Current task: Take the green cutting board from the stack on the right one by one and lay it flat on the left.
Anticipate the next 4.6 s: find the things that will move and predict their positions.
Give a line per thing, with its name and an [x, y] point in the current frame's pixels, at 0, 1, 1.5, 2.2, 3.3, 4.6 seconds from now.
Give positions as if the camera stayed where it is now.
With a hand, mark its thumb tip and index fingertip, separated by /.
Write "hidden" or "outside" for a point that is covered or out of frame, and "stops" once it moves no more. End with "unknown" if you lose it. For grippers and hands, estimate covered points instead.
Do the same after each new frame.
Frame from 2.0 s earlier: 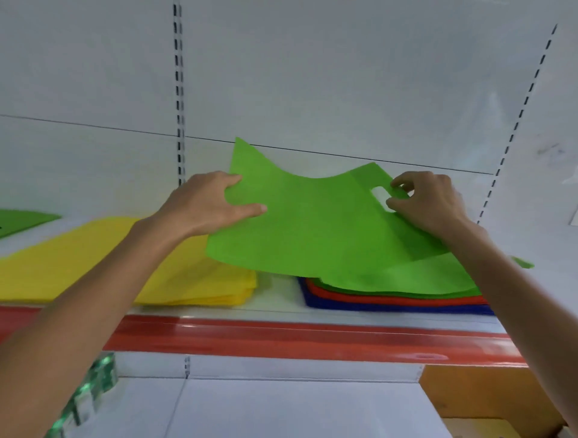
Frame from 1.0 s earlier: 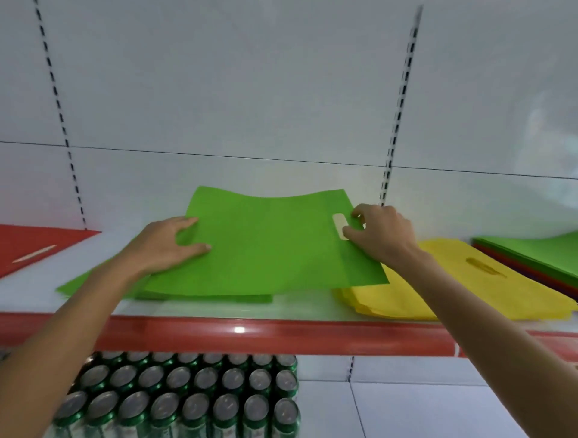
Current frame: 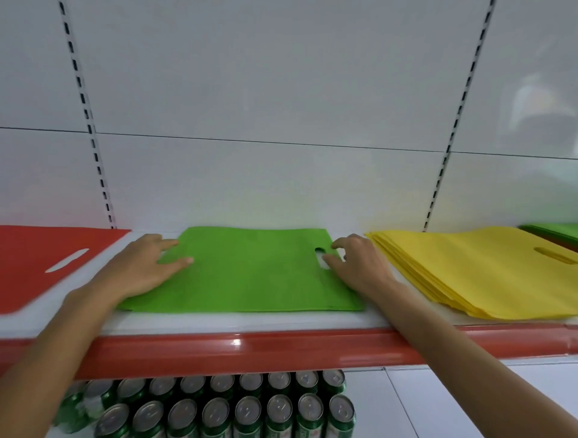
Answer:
green flat bag with cut-out handle: [253, 269] [509, 247] stops
green flat bag with cut-out handle: [558, 231] [558, 231] [558, 231] [531, 247] [553, 243] outside
left hand: [192, 260]/[181, 241] outside outside outside outside outside
right hand: [323, 251]/[332, 243] outside outside outside outside outside

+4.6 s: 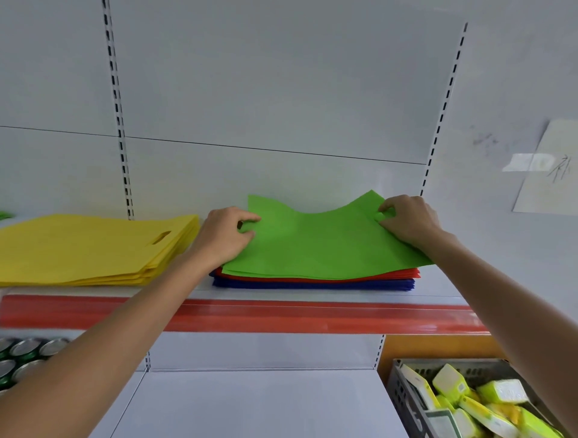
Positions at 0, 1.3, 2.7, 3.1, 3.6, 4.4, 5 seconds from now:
green flat bag with cut-out handle: [321, 242] outside outside outside stops
green flat bag with cut-out handle: hidden [399, 236] [399, 236] [399, 236] [399, 236] [399, 236] [321, 248]
left hand: [255, 229]/[261, 214] outside outside outside outside [217, 219]/[223, 203] [272, 241]/[252, 230]
right hand: [383, 218]/[378, 206] [93, 196]/[117, 184] outside outside [98, 211]/[118, 195] [334, 205]/[342, 198] [373, 221]/[389, 226]

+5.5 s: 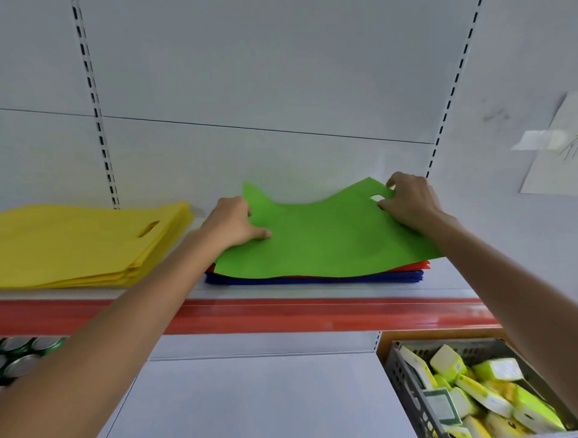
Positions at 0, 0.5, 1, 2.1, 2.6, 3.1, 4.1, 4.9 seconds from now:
green flat bag with cut-out handle: [321, 237] [303, 223] [190, 219] outside [7, 252] [20, 256] outside outside
left hand: [271, 232]/[249, 210] [234, 204]/[212, 177] [45, 192]/[55, 154] outside outside outside outside [188, 226]/[196, 206]
right hand: [380, 197]/[391, 188] [350, 171]/[356, 154] [213, 174]/[233, 161] outside outside outside [24, 213]/[58, 198] [282, 212]/[295, 193]

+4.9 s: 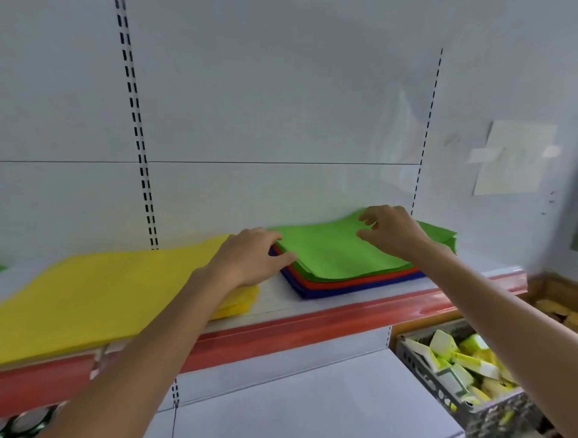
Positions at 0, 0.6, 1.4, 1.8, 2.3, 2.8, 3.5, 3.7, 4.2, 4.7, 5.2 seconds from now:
green flat bag with cut-out handle: [348, 247] [357, 245] [354, 244] [348, 246] [351, 248] [326, 233] [150, 253] [87, 264] outside outside outside
left hand: [295, 253]/[283, 235] [322, 252]/[294, 253] [293, 245]/[295, 233] [326, 251]/[298, 237] [313, 251]/[311, 230] [288, 230]/[264, 208] outside outside outside outside outside
right hand: [357, 231]/[358, 215] [399, 218]/[404, 211] [418, 212]/[413, 209] [414, 216]/[413, 214] [416, 215]/[411, 204] [385, 203]/[388, 198] [199, 222]/[217, 217] [141, 238]/[162, 228] outside outside outside

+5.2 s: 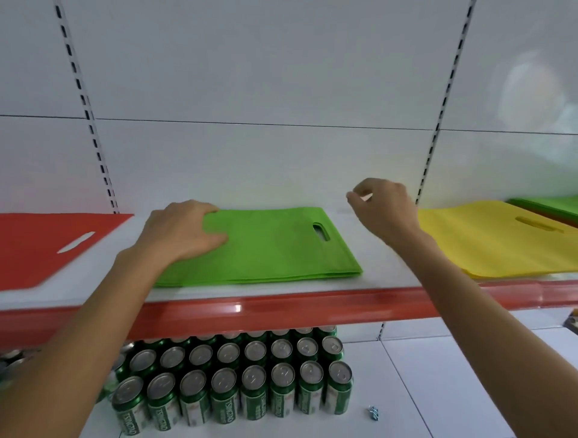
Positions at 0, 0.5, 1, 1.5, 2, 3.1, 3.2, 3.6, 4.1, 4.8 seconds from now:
green flat bag with cut-out handle: [553, 206] [553, 206] [553, 206] [553, 206] outside outside outside outside [464, 197] [274, 235]
left hand: [227, 234]/[218, 203] [461, 241]/[437, 215] outside outside outside outside outside [533, 204]/[499, 177] [406, 200]/[379, 174] [209, 229]/[199, 207]
right hand: [352, 188]/[354, 187] outside outside outside outside outside outside outside [520, 174]/[515, 164] [339, 202]/[346, 195]

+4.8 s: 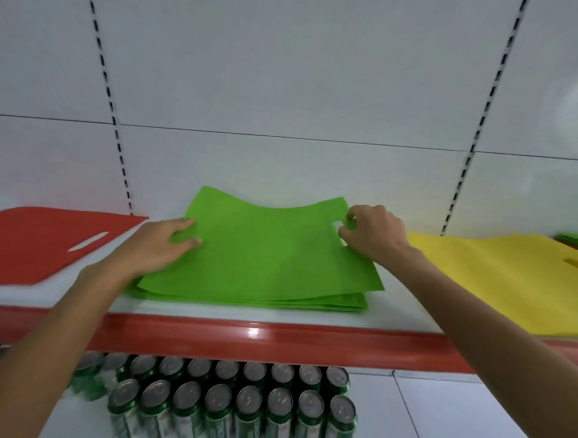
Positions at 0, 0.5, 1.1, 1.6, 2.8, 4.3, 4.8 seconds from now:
green flat bag with cut-out handle: [266, 250] [248, 260] stops
green flat bag with cut-out handle: [569, 238] [569, 238] [569, 238] [569, 238] outside outside outside
left hand: [201, 239]/[197, 215] [188, 253]/[185, 231] [220, 239]/[217, 220] [491, 264]/[464, 234] outside outside [519, 239]/[473, 210]
right hand: [342, 220]/[351, 214] [320, 246]/[331, 241] [338, 220]/[340, 214] outside outside outside outside

